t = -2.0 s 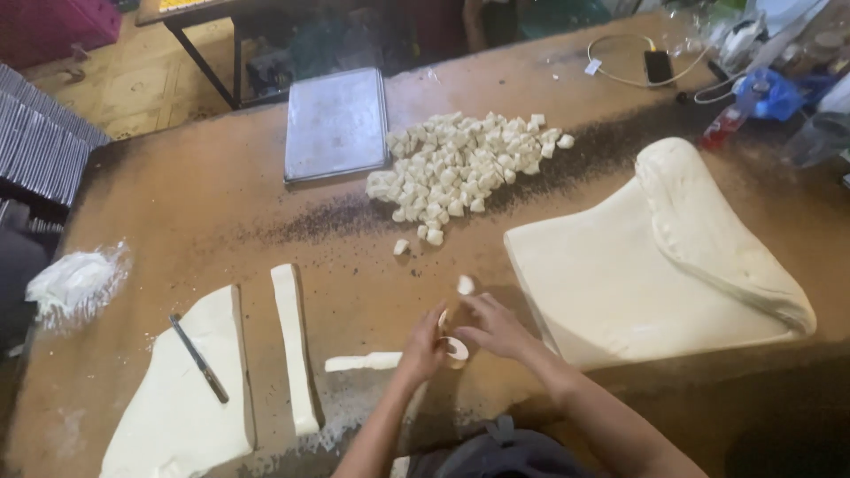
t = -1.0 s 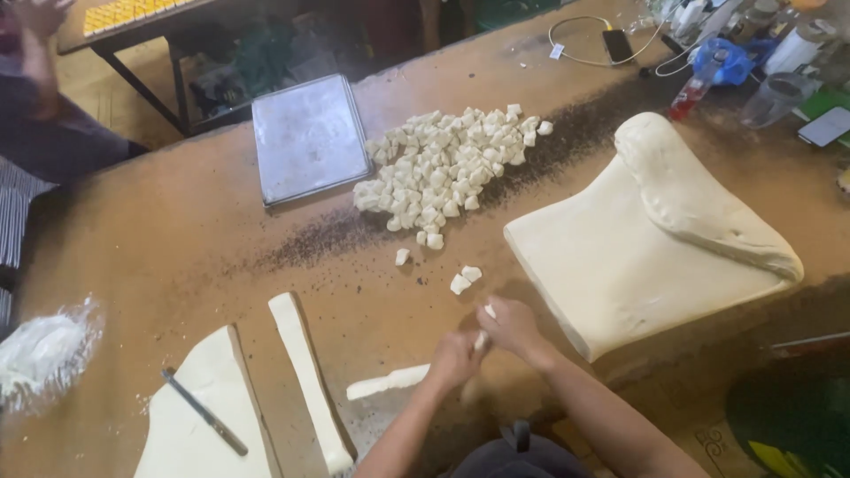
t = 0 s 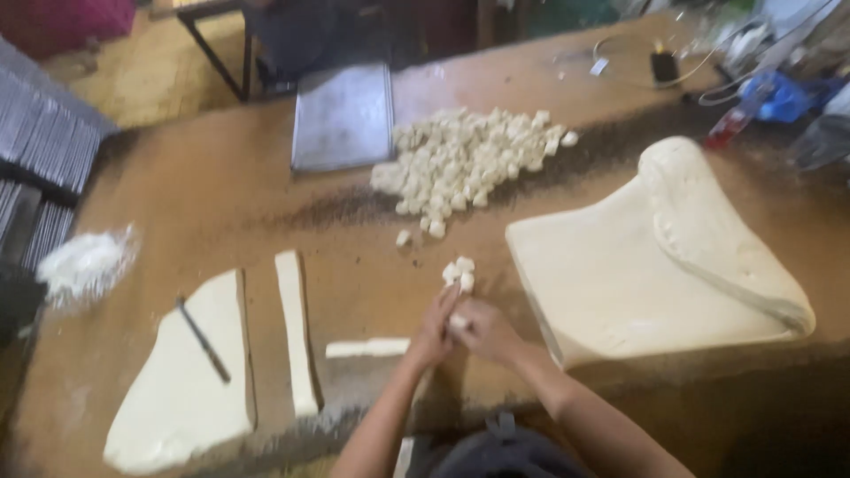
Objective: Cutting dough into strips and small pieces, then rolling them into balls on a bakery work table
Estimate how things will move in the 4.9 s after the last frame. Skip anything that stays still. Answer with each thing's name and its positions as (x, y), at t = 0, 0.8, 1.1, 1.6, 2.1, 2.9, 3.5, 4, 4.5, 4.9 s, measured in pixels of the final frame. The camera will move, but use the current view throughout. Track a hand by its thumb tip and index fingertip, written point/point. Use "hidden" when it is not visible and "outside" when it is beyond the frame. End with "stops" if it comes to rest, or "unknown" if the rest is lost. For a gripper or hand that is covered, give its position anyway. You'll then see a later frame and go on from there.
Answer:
thin dough strip: (398, 347) (386, 336) (360, 344) (379, 349) (378, 352) (355, 329) (402, 330) (428, 324) (414, 306) (448, 327)
left hand: (448, 329)/(461, 281) (445, 321)/(447, 310) (418, 324)/(425, 311) (428, 339)/(431, 356) (432, 342)/(432, 350) (379, 329)/(385, 329) (402, 346)/(414, 335) (429, 330)/(429, 277) (421, 325)/(423, 285) (454, 339)/(451, 347)
right hand: (446, 325)/(450, 320) (436, 302)/(447, 297) (411, 322)/(416, 296) (442, 330)/(439, 297) (419, 315)/(438, 314) (385, 316)/(399, 280) (393, 348)/(401, 318) (422, 330)/(424, 332) (428, 315)/(435, 290) (443, 306)/(453, 306)

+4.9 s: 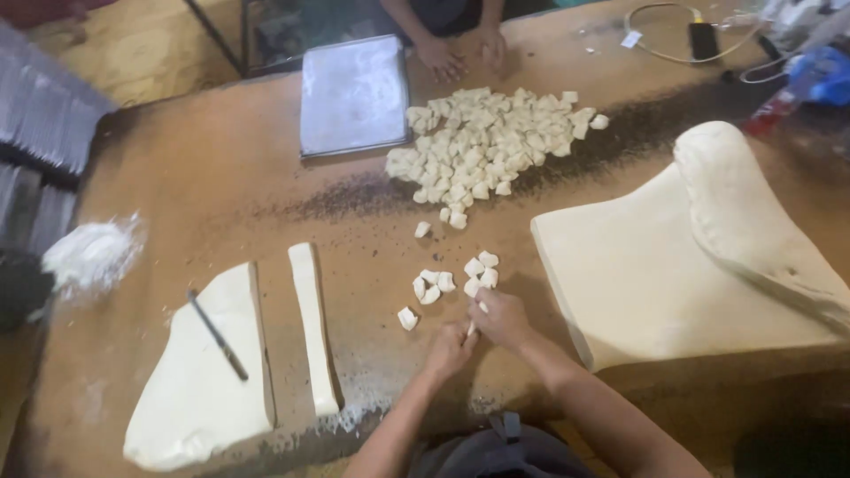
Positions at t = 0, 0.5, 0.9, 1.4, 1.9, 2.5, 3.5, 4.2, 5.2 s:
long wide dough strip: (313, 328) (313, 328) (313, 328) (313, 328) (313, 328) (313, 328) (333, 376) (443, 395) (412, 361)
small bunch of dough pieces: (458, 279) (458, 279) (458, 279) (442, 273) (458, 228) hidden hidden hidden hidden
left hand: (478, 337)/(475, 344) (491, 331)/(495, 327) (454, 347)/(466, 287) (441, 317)/(447, 303) (474, 248)/(463, 223) (480, 390)/(491, 368) (328, 376)/(289, 338) (481, 399)/(484, 363) (460, 325)/(469, 301)
right hand: (466, 303)/(477, 302) (466, 326)/(471, 313) (448, 345)/(449, 319) (457, 303)/(468, 261) (464, 241)/(463, 211) (469, 387)/(463, 357) (295, 371)/(298, 329) (568, 270)/(585, 308) (449, 323)/(447, 312)

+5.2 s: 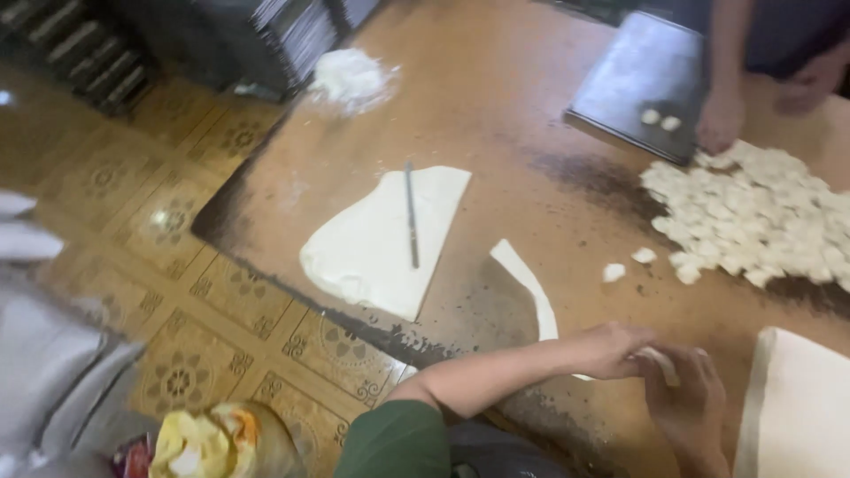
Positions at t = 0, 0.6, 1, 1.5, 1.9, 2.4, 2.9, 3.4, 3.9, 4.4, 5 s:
long wide dough strip: (564, 356) (569, 366) (578, 370) (558, 341) (576, 337) (561, 337) (557, 379) (580, 341) (562, 303) (580, 330) (564, 309)
left hand: (641, 364)/(668, 350) (633, 380)/(685, 350) (655, 439)/(657, 445) (620, 383)/(614, 376) (614, 370)/(672, 350) (594, 370)/(626, 335) (560, 389)/(589, 397) (587, 338)/(610, 329) (596, 347)/(594, 341) (633, 374)/(600, 375) (614, 353)/(596, 354)
right hand: (651, 358)/(657, 348) (638, 377)/(652, 368) (637, 374)/(647, 380) (649, 359)/(658, 368) (631, 365)/(625, 346) (650, 381)/(656, 356) (647, 374)/(644, 376) (627, 330)/(639, 326) (619, 342)/(632, 329) (652, 339)/(650, 357) (638, 327)/(634, 340)

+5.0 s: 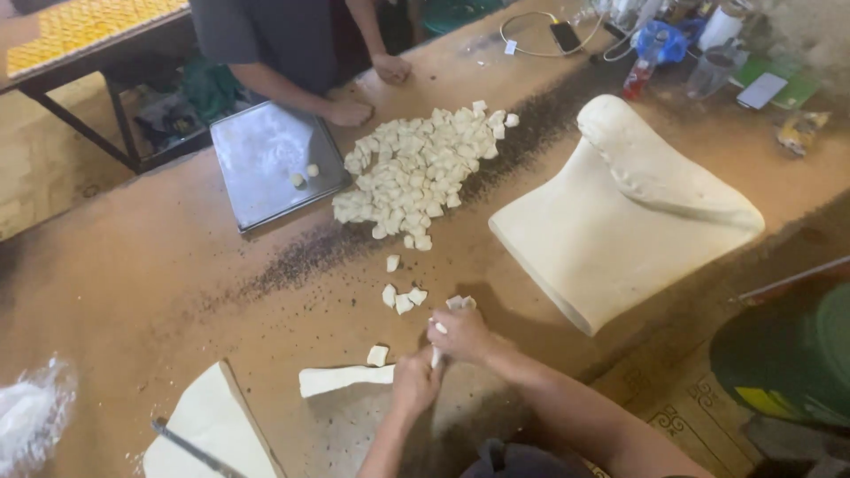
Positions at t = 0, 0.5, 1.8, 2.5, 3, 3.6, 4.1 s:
long wide dough strip: (385, 374) (362, 381) (368, 371) (359, 371) (364, 379) (370, 388) (354, 386)
left hand: (443, 357)/(435, 372) (411, 339)/(418, 329) (419, 354)/(421, 333) (412, 344)/(412, 352) (408, 363)/(408, 340) (428, 382)/(421, 342) (416, 375)/(426, 357)
right hand: (432, 324)/(442, 333) (385, 359)/(394, 342) (400, 349)/(400, 338) (398, 325)/(412, 322) (410, 359)/(404, 354) (431, 357)/(423, 328) (401, 331)/(417, 314)

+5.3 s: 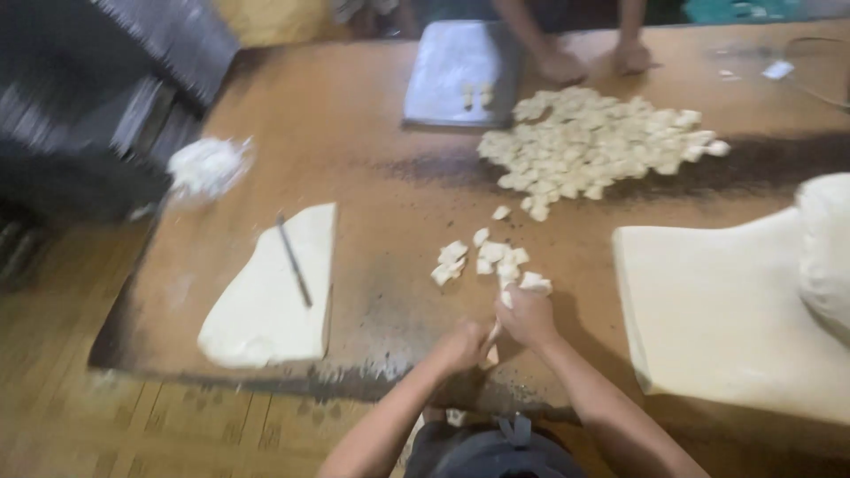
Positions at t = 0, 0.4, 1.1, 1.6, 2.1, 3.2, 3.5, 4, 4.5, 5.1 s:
long wide dough strip: (493, 335) (479, 318) (483, 298) (490, 316) (453, 275) (481, 313) (478, 299) (486, 315) hidden hidden
left hand: (498, 341)/(488, 351) (477, 317)/(494, 287) (500, 321)/(510, 305) (474, 320)/(499, 274) (483, 297)/(470, 276) (495, 333)/(496, 319) (475, 308)/(484, 297) (486, 328)/(507, 278) (506, 327)/(524, 290) (476, 290)/(465, 272)
right hand: (493, 300)/(509, 302) (472, 305)/(470, 292) (463, 297)/(473, 283) (483, 318)/(486, 309) (473, 301)/(493, 266) (489, 333)/(503, 303) (465, 299)/(473, 285) (474, 315)/(473, 308) (506, 325)/(516, 296) (531, 322)/(548, 281)

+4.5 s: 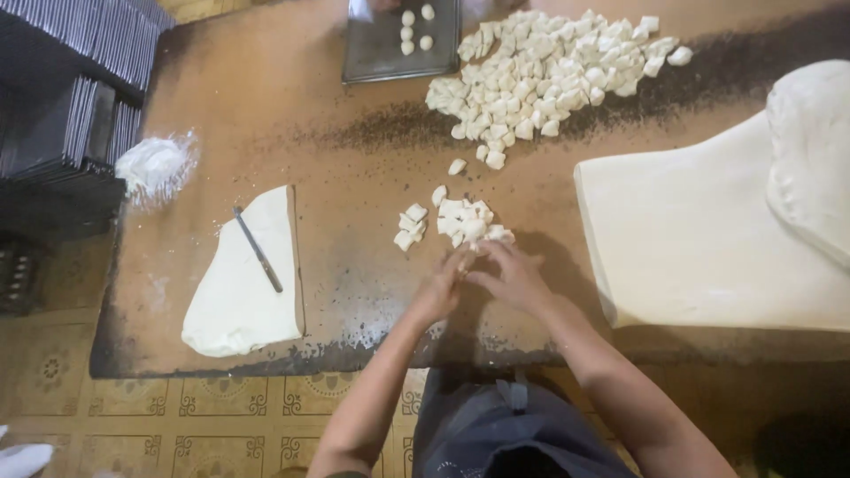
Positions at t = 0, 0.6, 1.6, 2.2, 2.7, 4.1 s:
long knife: (259, 250) (259, 250) (255, 245) (460, 259) (681, 312) (701, 372)
single dough piece: hidden (450, 263) (426, 212) (459, 310) (594, 315) (505, 305)
left hand: (462, 283)/(474, 244) (434, 248)/(423, 231) (279, 282)/(269, 285) (487, 311)/(474, 299) (616, 329)/(605, 322) (518, 312)/(504, 294)
right hand: (463, 280)/(472, 249) (495, 271)/(508, 227) (448, 238)/(446, 208) (587, 342)/(579, 331) (694, 353)/(686, 341) (706, 424)/(711, 388)

